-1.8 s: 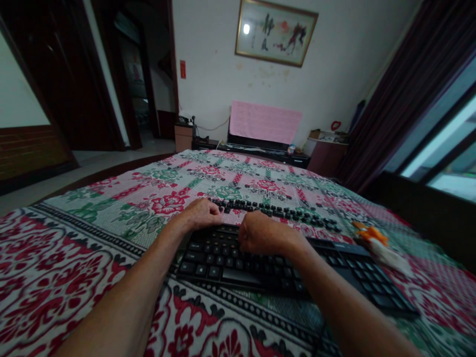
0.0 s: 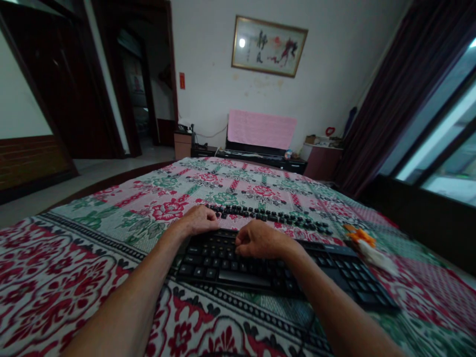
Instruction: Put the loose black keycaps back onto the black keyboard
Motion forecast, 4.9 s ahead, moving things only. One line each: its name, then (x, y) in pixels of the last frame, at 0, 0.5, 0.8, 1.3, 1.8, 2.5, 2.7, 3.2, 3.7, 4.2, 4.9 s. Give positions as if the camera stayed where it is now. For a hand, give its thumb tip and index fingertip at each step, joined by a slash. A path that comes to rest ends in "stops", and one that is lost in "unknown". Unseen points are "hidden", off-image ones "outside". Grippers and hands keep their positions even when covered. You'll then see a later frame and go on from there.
black keycap: (237, 247) (248, 237) (241, 244) (237, 248) hidden hidden hidden hidden hidden hidden hidden
black keycap: hidden hidden hidden hidden hidden hidden hidden (222, 216) (228, 219) (231, 224) (231, 229)
left hand: (217, 226)/(214, 229) (216, 226)/(213, 229) (217, 227)/(215, 228) (216, 227)/(214, 229) (217, 227)/(214, 229) (217, 227)/(214, 229) (215, 222)/(213, 225) (208, 221)/(204, 225) stops
right hand: (242, 254)/(241, 256) (253, 238)/(248, 241) (248, 247)/(245, 248) (243, 250)/(244, 253) (240, 251)/(240, 251) (238, 251)/(239, 250) (241, 247)/(243, 250) (229, 213)/(222, 213) (231, 221)/(229, 222) (237, 227)/(232, 226) (237, 230)/(230, 232)

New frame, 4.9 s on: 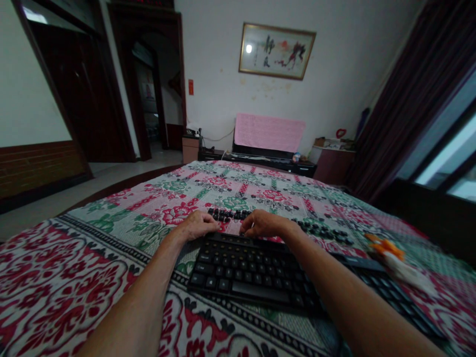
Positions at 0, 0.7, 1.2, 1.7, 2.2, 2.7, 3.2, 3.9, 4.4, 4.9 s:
black keycap: (243, 235) (243, 252) (242, 253) (241, 255) hidden hidden hidden hidden hidden hidden
black keycap: hidden hidden hidden hidden hidden hidden hidden (242, 217) (226, 220) (226, 221)
left hand: (221, 228)/(216, 232) (218, 228)/(216, 231) (218, 229)/(216, 231) (218, 228)/(215, 231) (218, 229)/(215, 232) (219, 228)/(216, 231) (220, 228)/(216, 231) (209, 213)/(209, 213) (209, 216)/(210, 216) (220, 223)/(216, 229)
right hand: (251, 236)/(243, 238) (249, 256)/(246, 255) (248, 257)/(245, 257) (248, 258)/(247, 260) unknown

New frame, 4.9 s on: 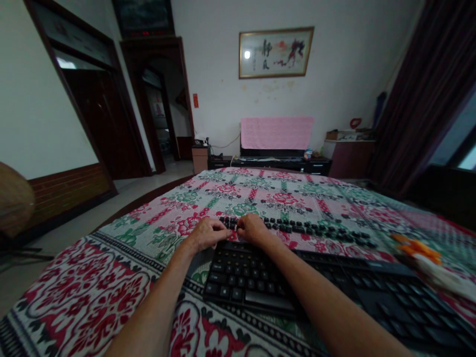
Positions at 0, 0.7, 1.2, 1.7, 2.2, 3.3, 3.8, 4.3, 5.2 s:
black keycap: (237, 229) (248, 240) (243, 260) (244, 262) (243, 262) hidden hidden hidden hidden
black keycap: hidden hidden hidden hidden hidden (233, 227) (231, 227) (230, 228) (236, 259)
left hand: (230, 233)/(227, 238) (244, 240)/(248, 237) (241, 256)/(242, 257) (241, 262)/(241, 264) (241, 260)/(237, 263) (222, 225)/(224, 225) (222, 230)/(224, 229) (225, 225)/(225, 228) (236, 257)/(234, 260)
right hand: (241, 230)/(240, 230) (253, 241)/(245, 237) (255, 264)/(249, 265) (251, 266)/(246, 264) (250, 260)/(246, 262) (242, 230)/(236, 228) (235, 227)/(236, 228) (235, 229)/(237, 227) (243, 259)/(242, 262)

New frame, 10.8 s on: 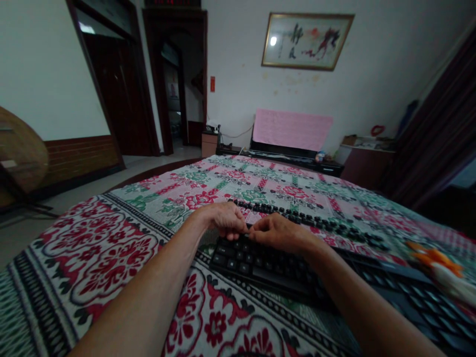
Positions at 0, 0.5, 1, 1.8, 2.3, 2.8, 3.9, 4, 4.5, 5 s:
black keycap: hidden hidden hidden (235, 206) (234, 205) (235, 204) (238, 235) (238, 233) stops
left hand: (247, 232)/(243, 235) (245, 234)/(243, 237) (244, 239)/(243, 239) (232, 204)/(233, 206) (222, 209)/(226, 208) (226, 208)/(228, 210) (237, 233)/(234, 235) (236, 233)/(234, 235) (236, 233)/(234, 236) (232, 231)/(233, 235)
right hand: (256, 236)/(260, 247) (254, 241)/(253, 246) (252, 242)/(249, 243) (257, 226)/(255, 236) (237, 206)/(234, 204) (238, 209)/(239, 207) (244, 239)/(240, 240) (243, 236)/(242, 241) (240, 233)/(247, 241) (245, 230)/(249, 240)

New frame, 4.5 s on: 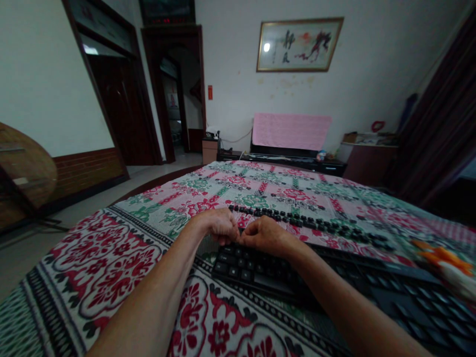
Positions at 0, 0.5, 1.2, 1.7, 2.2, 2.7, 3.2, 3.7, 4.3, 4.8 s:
left hand: (237, 240)/(236, 243) (233, 239)/(234, 242) (239, 237)/(234, 240) (241, 237)/(235, 239) (240, 235)/(233, 238) (238, 242)/(232, 243) (236, 243)/(233, 243) (235, 237)/(233, 238) (223, 210)/(225, 207) (224, 214)/(227, 213)
right hand: (241, 240)/(248, 247) (245, 237)/(250, 246) (246, 243)/(249, 248) (244, 243)/(248, 245) (244, 240)/(251, 247) (242, 247)/(247, 248) (244, 244)/(245, 248) (245, 240)/(251, 250) (237, 212)/(230, 211) (238, 214)/(231, 212)

